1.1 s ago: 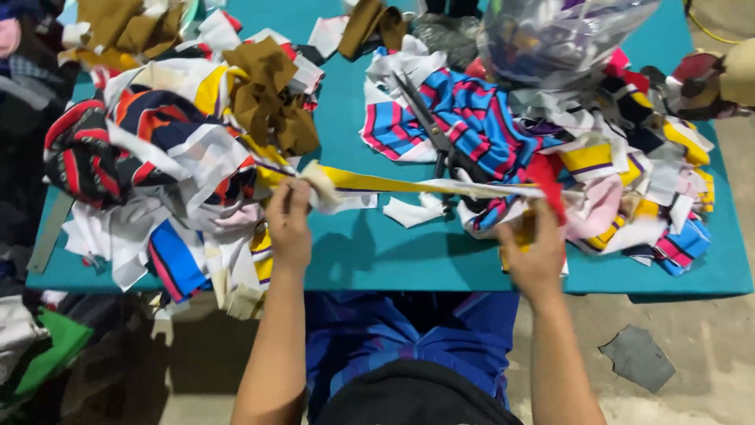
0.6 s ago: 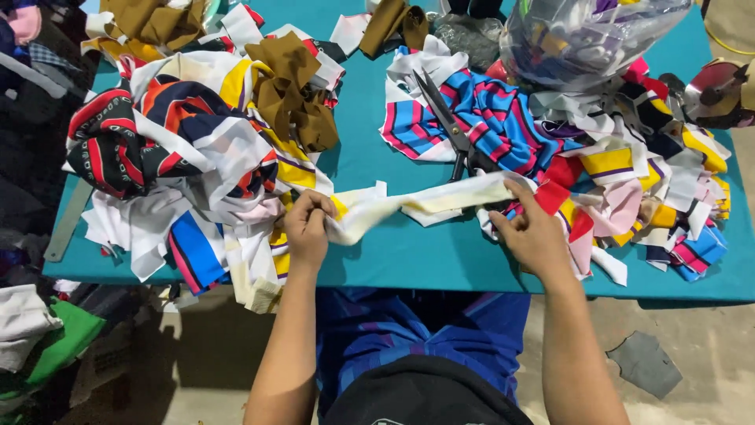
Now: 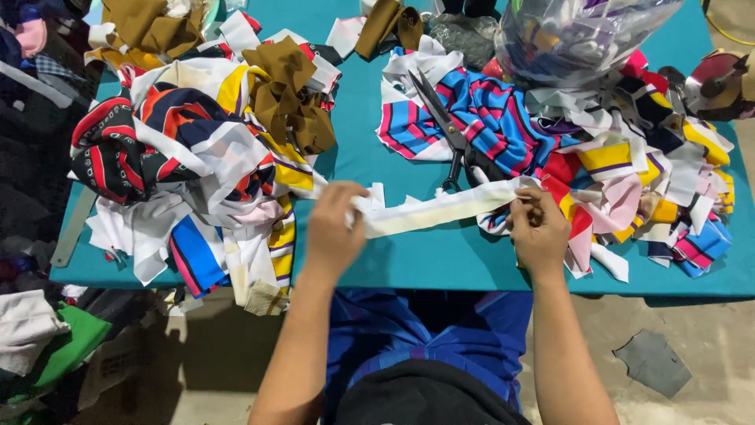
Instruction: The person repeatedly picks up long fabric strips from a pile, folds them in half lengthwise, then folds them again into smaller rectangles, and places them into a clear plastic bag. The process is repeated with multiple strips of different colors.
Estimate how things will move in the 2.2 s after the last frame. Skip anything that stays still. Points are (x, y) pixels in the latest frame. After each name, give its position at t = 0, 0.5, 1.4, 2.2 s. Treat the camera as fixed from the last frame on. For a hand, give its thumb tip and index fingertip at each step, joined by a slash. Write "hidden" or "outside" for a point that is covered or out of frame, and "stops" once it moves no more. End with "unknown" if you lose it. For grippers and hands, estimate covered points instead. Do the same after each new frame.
yellow and white fabric strip with purple stripe: (436, 211) (444, 207) (464, 232) (420, 203)
left hand: (352, 212)/(370, 199) (441, 217)/(446, 217) (477, 263)/(472, 259) (398, 169)/(395, 153)
right hand: (517, 199)/(516, 194) (506, 203)/(514, 190) (464, 230)/(441, 189) (452, 252)/(459, 204)

